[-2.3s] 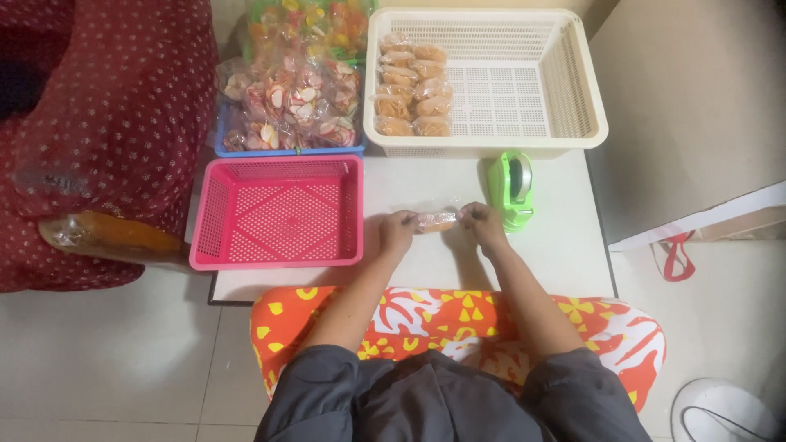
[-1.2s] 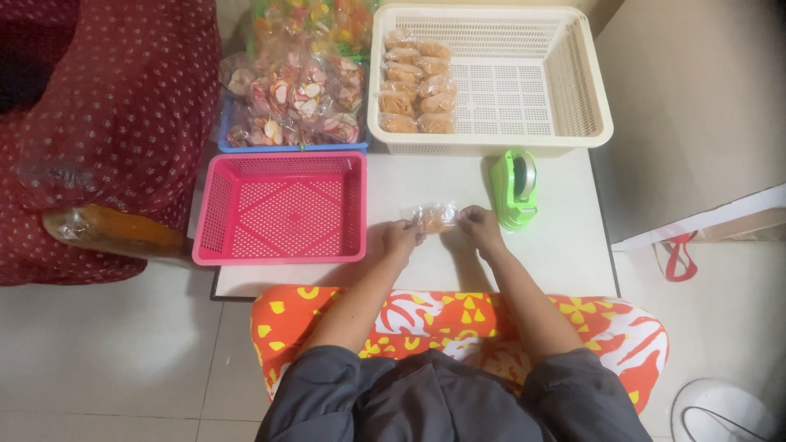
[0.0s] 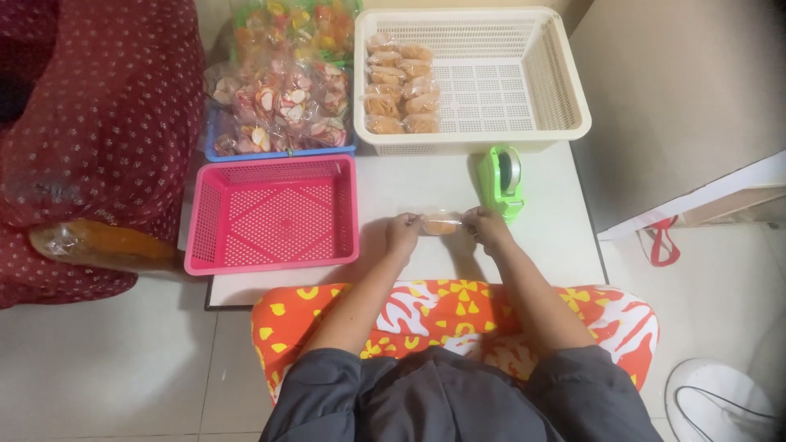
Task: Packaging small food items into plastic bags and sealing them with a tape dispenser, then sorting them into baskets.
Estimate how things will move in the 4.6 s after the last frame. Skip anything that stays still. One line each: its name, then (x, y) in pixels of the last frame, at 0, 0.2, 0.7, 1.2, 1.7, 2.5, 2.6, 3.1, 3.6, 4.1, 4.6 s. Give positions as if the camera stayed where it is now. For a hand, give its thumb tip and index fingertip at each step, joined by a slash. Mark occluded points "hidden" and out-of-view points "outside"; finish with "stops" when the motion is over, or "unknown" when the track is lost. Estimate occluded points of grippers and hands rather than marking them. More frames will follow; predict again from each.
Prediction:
left hand: (420, 218)/(420, 221) (423, 216)/(422, 216) (424, 213)/(424, 217) (428, 213)/(426, 212) (426, 214)/(424, 210) (438, 225)/(435, 221) (435, 222)/(433, 220) (441, 221)/(436, 209) (437, 222)/(450, 210) stops
right hand: (463, 219)/(464, 218) (466, 216)/(469, 215) (466, 201)/(468, 203) (451, 206)/(448, 190) (450, 210)/(444, 206) (451, 217)/(445, 207) (447, 219)/(444, 194) (444, 223)/(447, 205) (449, 224)/(449, 208) (456, 213)/(457, 202) (457, 214)/(460, 204)

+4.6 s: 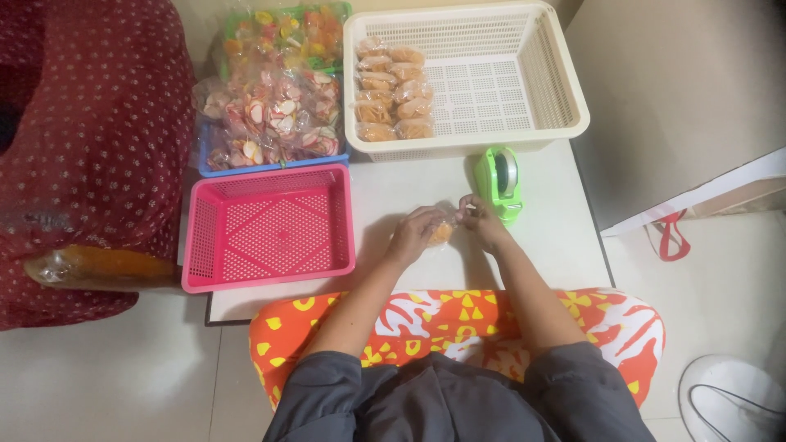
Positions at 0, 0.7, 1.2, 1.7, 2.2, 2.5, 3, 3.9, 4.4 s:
left hand: (432, 226)/(444, 215) (437, 228)/(450, 218) (431, 229)/(438, 202) (434, 223)/(433, 216) (435, 228)/(433, 218) (436, 229)/(432, 214) (434, 226)/(433, 216) (431, 222)/(430, 219) (430, 225)/(427, 226)
right hand: (455, 216)/(458, 207) (449, 221)/(447, 213) (442, 231)/(443, 225) (442, 224)/(444, 220) (441, 217)/(441, 211) (442, 214)/(442, 209) (439, 226)/(439, 217) (439, 218)/(440, 212) (440, 223)/(442, 224)

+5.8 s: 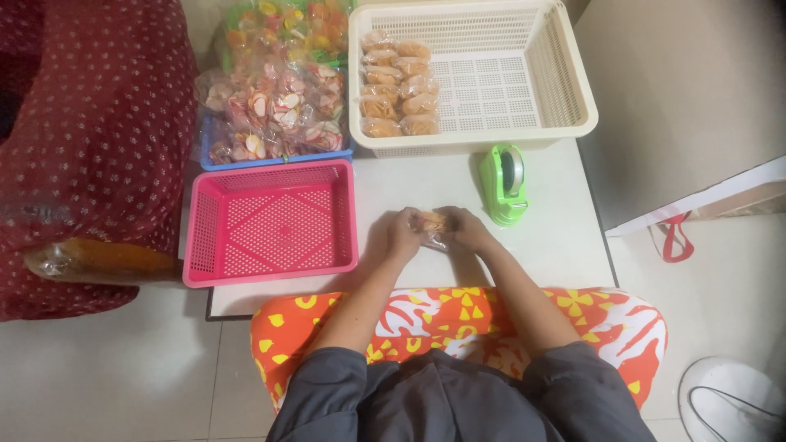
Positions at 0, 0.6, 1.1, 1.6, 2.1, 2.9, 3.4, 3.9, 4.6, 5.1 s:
clear plastic bag of orange-brown snacks: (434, 226) (446, 209) (457, 210) (454, 219) (453, 216) stops
left hand: (428, 236)/(421, 218) (440, 220)/(439, 214) (452, 222)/(452, 205) (446, 231)/(453, 213) stops
right hand: (437, 237)/(439, 211) (448, 216)/(455, 215) (452, 222)/(461, 216) (530, 196)/(528, 190) (519, 195)/(517, 194) (519, 205)/(522, 206) (520, 210)/(521, 213) (524, 208)/(524, 206) (474, 224)/(473, 217) (458, 227)/(455, 194)

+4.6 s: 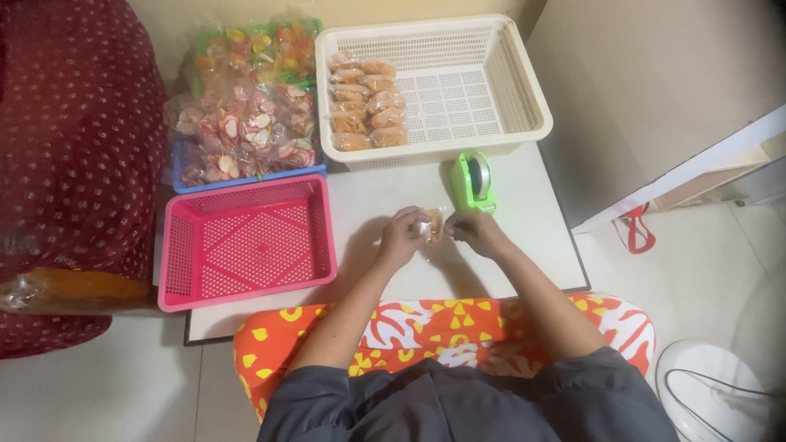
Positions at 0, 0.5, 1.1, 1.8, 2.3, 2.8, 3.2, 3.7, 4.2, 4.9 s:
clear plastic bag of orange-brown snacks: (431, 226) (426, 222) (427, 223) (428, 225) (429, 222) (430, 222) (426, 220) (415, 214) (401, 215) (407, 153)
left hand: (423, 239)/(430, 222) (424, 240)/(427, 222) (426, 240)/(430, 222) (429, 242)/(434, 226) (429, 235)/(435, 223) (423, 230)/(429, 217) (417, 228)/(425, 214) (409, 220)/(401, 194) (410, 216)/(394, 212) (405, 173)/(404, 154)
right hand: (448, 232)/(446, 226) (432, 236)/(427, 204) (435, 236)/(431, 207) (435, 234)/(435, 206) (434, 229)/(447, 203) (429, 227)/(443, 202) (435, 227)/(435, 201) (419, 231)/(425, 196) (417, 236)/(409, 211) (423, 172)/(421, 146)

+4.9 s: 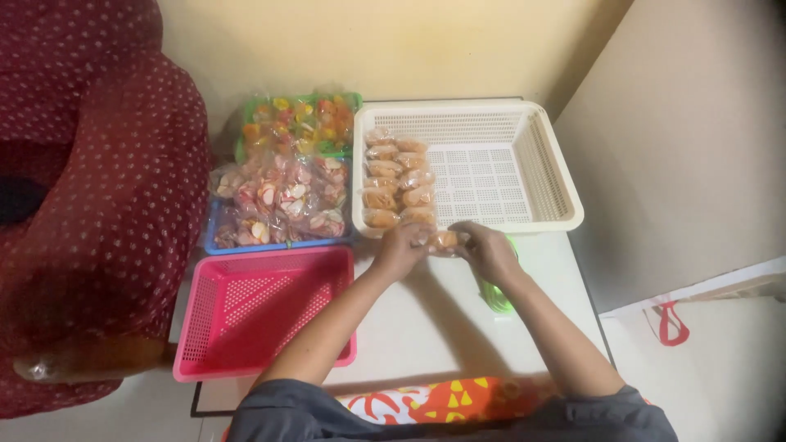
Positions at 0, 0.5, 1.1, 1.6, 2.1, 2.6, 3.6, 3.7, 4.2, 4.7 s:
clear plastic bag of orange-brown snacks: (441, 241) (430, 90) (429, 100) (410, 106) (412, 115) stops
large white plastic basket: (462, 168) (462, 168) (462, 168) (462, 168) (462, 168) (462, 168) (462, 168) (462, 168) (457, 148) (458, 150)
left hand: (433, 250)/(433, 230) (422, 107)/(429, 98) (418, 120)/(425, 117) (399, 121)/(408, 113) (400, 141)/(405, 133) (443, 186)/(451, 176) (438, 259)/(437, 247) (424, 249)/(417, 233) (387, 213)/(370, 188) (396, 215)/(372, 188)
right hand: (452, 251)/(452, 226) (445, 110)/(445, 95) (440, 116)/(439, 109) (423, 128)/(425, 126) (428, 124)/(429, 123) (462, 179)/(460, 169) (494, 226)/(491, 218) (496, 218)/(493, 211) (501, 206)/(502, 194) (504, 206)/(506, 199)

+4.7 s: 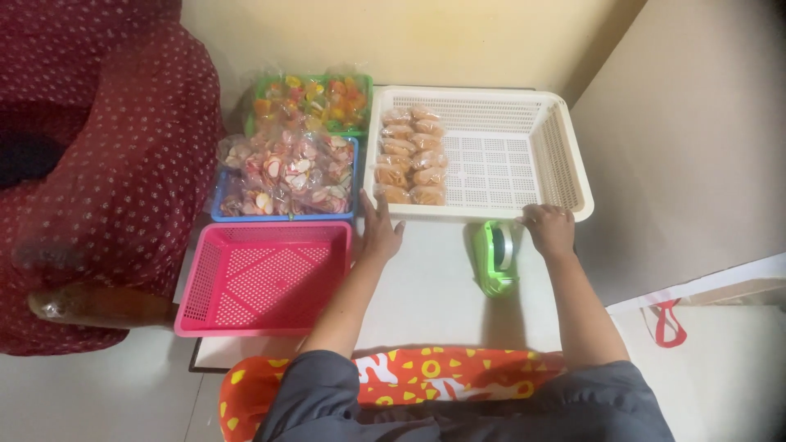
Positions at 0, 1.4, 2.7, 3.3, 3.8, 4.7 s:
pink plastic basket: (267, 277) (272, 275) (289, 292) stops
blue basket of bagged pink-white snacks: (287, 177) (287, 177) (294, 172) (300, 182) (308, 189) (311, 189)
left hand: (402, 224)/(378, 192) (270, 256)/(257, 240) (266, 230)/(252, 215) (277, 239)/(267, 222) (250, 235)/(249, 239) (257, 235)/(247, 231)
right hand: (522, 218)/(525, 210) (368, 261)/(357, 246) (355, 229)/(352, 210) (366, 232)/(367, 216) (390, 216)/(393, 210) (385, 214)/(387, 208)

